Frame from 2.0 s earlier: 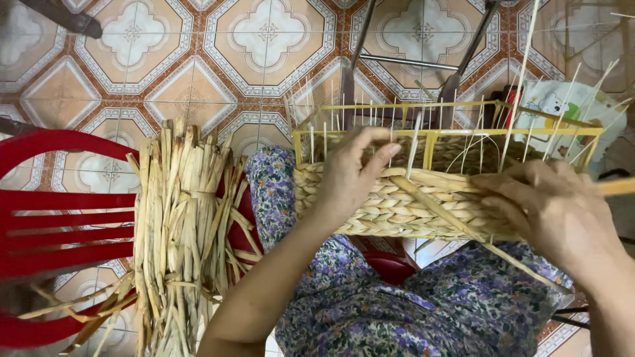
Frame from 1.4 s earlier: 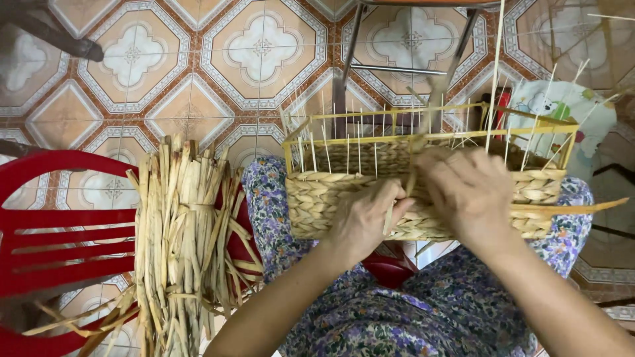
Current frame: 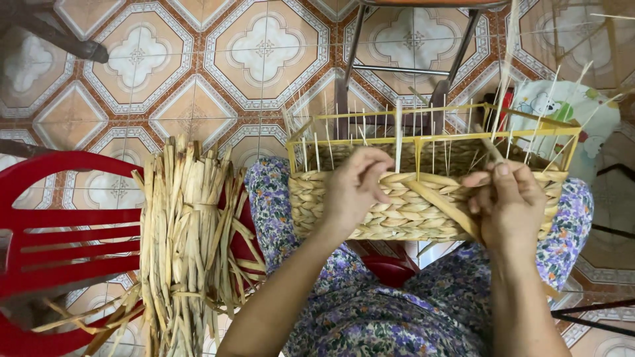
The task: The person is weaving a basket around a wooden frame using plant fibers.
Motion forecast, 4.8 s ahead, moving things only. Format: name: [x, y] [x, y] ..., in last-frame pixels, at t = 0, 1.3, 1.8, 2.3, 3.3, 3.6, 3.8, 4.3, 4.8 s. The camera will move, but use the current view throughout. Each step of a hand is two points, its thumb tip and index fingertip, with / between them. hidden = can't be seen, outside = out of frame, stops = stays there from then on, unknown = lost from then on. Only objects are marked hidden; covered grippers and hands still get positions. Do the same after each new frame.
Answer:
woven basket with yellow frame: [427, 183] [421, 188] [414, 192] [409, 194] stops
orange-brown fiber strand: [466, 221] [466, 221] [571, 218] [480, 93] [486, 212] [507, 196] [508, 197] [450, 141] [481, 215]
pale fiber strand: [486, 159] [480, 189] [449, 198] [423, 206] [475, 197] [442, 213] [459, 191] [511, 239] [471, 196]
left hand: [386, 166]/[389, 162] [307, 177]/[294, 153] [406, 199]/[416, 184] [404, 183]/[403, 183] [416, 175]/[419, 172] [419, 177]/[417, 174] [437, 192]/[433, 188] [421, 174]/[418, 177] [438, 182]/[438, 183]
right hand: [498, 164]/[486, 166] [582, 225]/[570, 220] [462, 210]/[460, 193] [430, 197]/[425, 192] [503, 227]/[517, 212] [455, 232]/[466, 217] [470, 200]/[475, 186] [439, 190]/[436, 190] [486, 203]/[498, 195]

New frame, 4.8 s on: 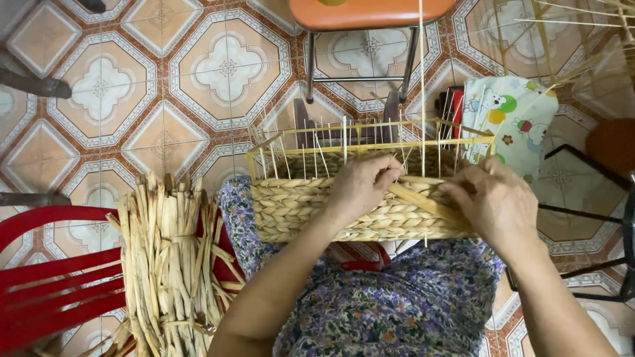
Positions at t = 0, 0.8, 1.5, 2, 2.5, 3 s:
woven basket with yellow frame: [371, 185] [356, 181] [364, 184] stops
orange-brown fiber strand: [434, 206] [423, 195] [428, 200] [422, 201] [423, 199] [415, 202]
left hand: [399, 173]/[400, 174] [380, 171]/[371, 156] [384, 176]/[384, 163] [342, 213]/[339, 174] [307, 240]/[310, 195] [366, 191]/[371, 164]
right hand: [444, 189]/[455, 180] [450, 185]/[465, 186] [459, 192]/[464, 186] stops

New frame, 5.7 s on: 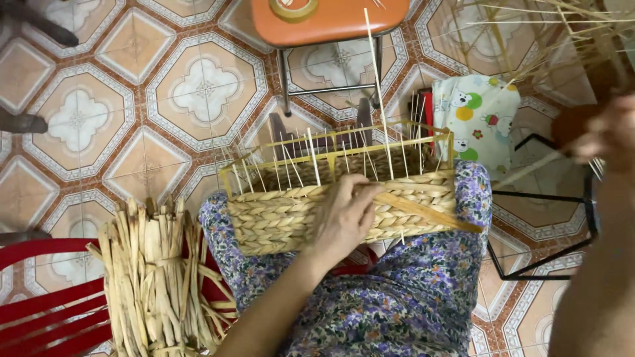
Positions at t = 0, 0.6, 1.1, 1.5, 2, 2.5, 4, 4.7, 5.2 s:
orange-brown fiber strand: [429, 213] [413, 240] [387, 207] [462, 148] [419, 110] [440, 169] [408, 182] [419, 198] [411, 196]
pale fiber strand: [422, 181] [422, 181] [422, 181] [410, 182] [400, 183] [410, 208] [413, 176] [416, 181] [411, 181]
thin pale stick: hidden [369, 109] [354, 123] [367, 142] [356, 127] [370, 166] [383, 148] [388, 124] [362, 134]
left hand: [370, 198]/[373, 187] [358, 191]/[361, 177] [370, 178]/[367, 177] [380, 192]/[379, 188] [372, 174]/[377, 174] [382, 177]/[388, 178] [385, 174]/[386, 177] [367, 179]/[367, 173] [363, 208]/[357, 206]

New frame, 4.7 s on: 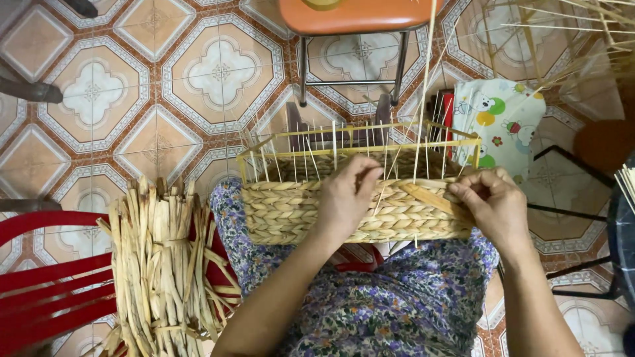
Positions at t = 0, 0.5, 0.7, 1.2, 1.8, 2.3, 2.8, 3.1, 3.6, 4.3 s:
woven basket with yellow frame: [359, 188] [358, 188] [358, 188] [382, 185] [389, 184] [358, 196] [358, 193] [357, 191] stops
orange-brown fiber strand: [437, 201] [428, 198] [427, 198] [443, 197] [456, 195] [430, 205] [455, 212] [459, 211] [442, 205] [433, 201]
pale fiber strand: [435, 183] [429, 183] [429, 182] [450, 180] [464, 180] [443, 185] [443, 185] [443, 185] [429, 180] hidden
long tan fiber strand: hidden hidden hidden hidden [128, 288] [262, 206] [532, 259] [534, 236] [535, 207] [541, 215]
thin pale stick: [412, 124] [383, 133] [375, 124] [374, 118] stops
left hand: [386, 179]/[385, 173] [378, 208]/[372, 205] [381, 218]/[374, 214] [216, 223]/[214, 215] [137, 261]/[131, 260] [235, 239]/[240, 233] [403, 209]/[406, 196] [410, 186]/[406, 174] [407, 190]/[403, 186] [408, 172]/[404, 166]
right hand: [452, 191]/[462, 189] [451, 187]/[459, 189] [450, 187]/[458, 189] [476, 188]/[475, 188] [490, 186]/[485, 184] [456, 219]/[455, 197] [570, 228]/[566, 214] [564, 226]/[569, 212] [430, 182]/[432, 169] [440, 210]/[451, 199]

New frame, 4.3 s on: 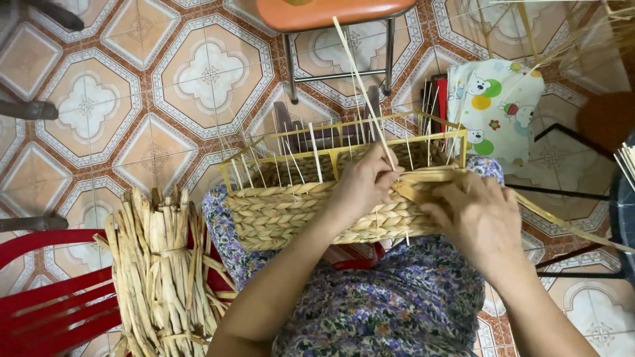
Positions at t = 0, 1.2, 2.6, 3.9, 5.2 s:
orange-brown fiber strand: [422, 196] [439, 186] [447, 181] [453, 216] [497, 149]
long tan fiber strand: [531, 206] [537, 225] [550, 209] [493, 220] [492, 212]
left hand: [395, 168]/[391, 162] [401, 180]/[400, 178] [431, 195]/[432, 176] [424, 170]/[424, 170] [428, 169]/[431, 166]
right hand: [429, 205]/[440, 194] [432, 175]/[425, 153] [451, 190]/[449, 174] [448, 186]/[447, 176] [446, 173]/[449, 159]

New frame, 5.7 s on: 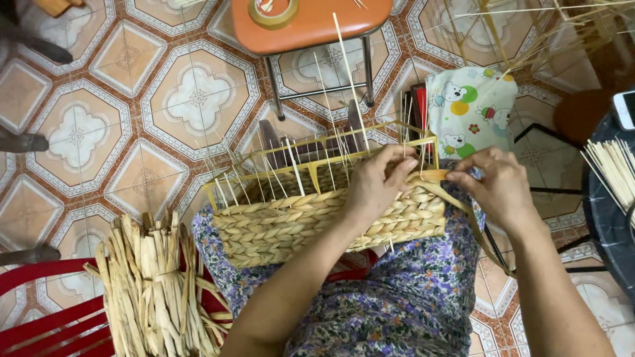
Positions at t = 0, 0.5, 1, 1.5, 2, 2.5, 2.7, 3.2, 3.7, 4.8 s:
woven basket with yellow frame: [326, 199] [324, 197] [324, 194] [324, 195] [326, 196] [328, 196] [326, 198] [324, 200] [306, 188] [332, 251]
orange-brown fiber strand: [435, 176] [447, 179] [425, 168] [437, 180] [445, 184] [461, 186] [456, 190] [448, 168] hidden [249, 303]
long tan fiber strand: [471, 216] [500, 221] [427, 86] [479, 223] [382, 119] [477, 151] [513, 175] [452, 148] hidden outside
left hand: [414, 169]/[413, 162] [417, 174]/[424, 156] [436, 187]/[423, 180] [422, 159]/[420, 147] [417, 153]/[422, 154] [361, 147]/[365, 135] [419, 188]/[429, 170] [424, 175]/[432, 157] [401, 120]/[394, 100] [230, 314]/[216, 295]
right hand: [453, 177]/[464, 168] [476, 190]/[481, 182] [426, 163]/[421, 147] [436, 146]/[427, 140] [456, 157]/[445, 149] [487, 156]/[477, 155] [531, 163]/[516, 168] [465, 168]/[465, 158] [465, 172]/[463, 163] [438, 277]/[428, 236]

